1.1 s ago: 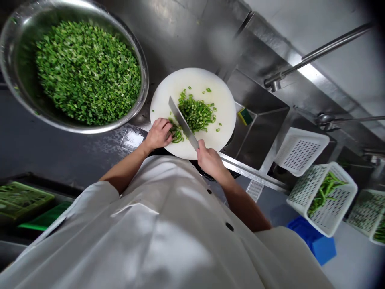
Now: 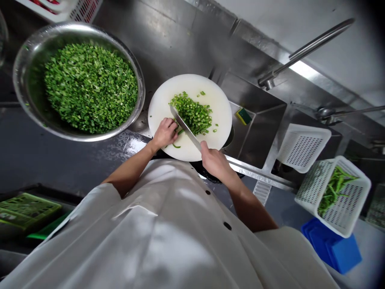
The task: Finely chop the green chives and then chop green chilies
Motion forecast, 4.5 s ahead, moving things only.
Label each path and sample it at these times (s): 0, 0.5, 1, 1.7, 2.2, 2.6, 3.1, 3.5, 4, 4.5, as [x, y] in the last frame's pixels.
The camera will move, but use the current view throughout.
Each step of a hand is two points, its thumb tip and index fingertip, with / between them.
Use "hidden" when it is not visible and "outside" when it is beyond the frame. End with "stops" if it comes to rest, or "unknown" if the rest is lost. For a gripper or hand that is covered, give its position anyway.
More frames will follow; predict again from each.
steel cleaver: [186, 128] [183, 127] [178, 124] [180, 124] [178, 124] [187, 126] [182, 128] [180, 127] [183, 127] [186, 132]
bunch of green chili strips: [178, 132] [176, 133] [173, 131] [170, 132] [173, 137] [178, 134] [176, 134] [175, 135] [176, 141] [176, 137]
left hand: [176, 133]/[177, 130] [174, 133]/[176, 131] [168, 128]/[172, 128] [169, 132]/[171, 130] [173, 133]/[173, 134] [177, 133]/[179, 135] [174, 134]/[175, 135] [174, 133]/[174, 137] [174, 145]/[174, 144] [175, 141]/[176, 142]
right hand: [203, 154]/[201, 147] [198, 151]/[197, 144] [196, 147]/[193, 140] [197, 144]/[196, 138] [195, 141]/[195, 137] [200, 147]/[201, 141] [197, 150]/[196, 145] [195, 150]/[193, 145] [198, 149]/[198, 143] [201, 154]/[201, 150]

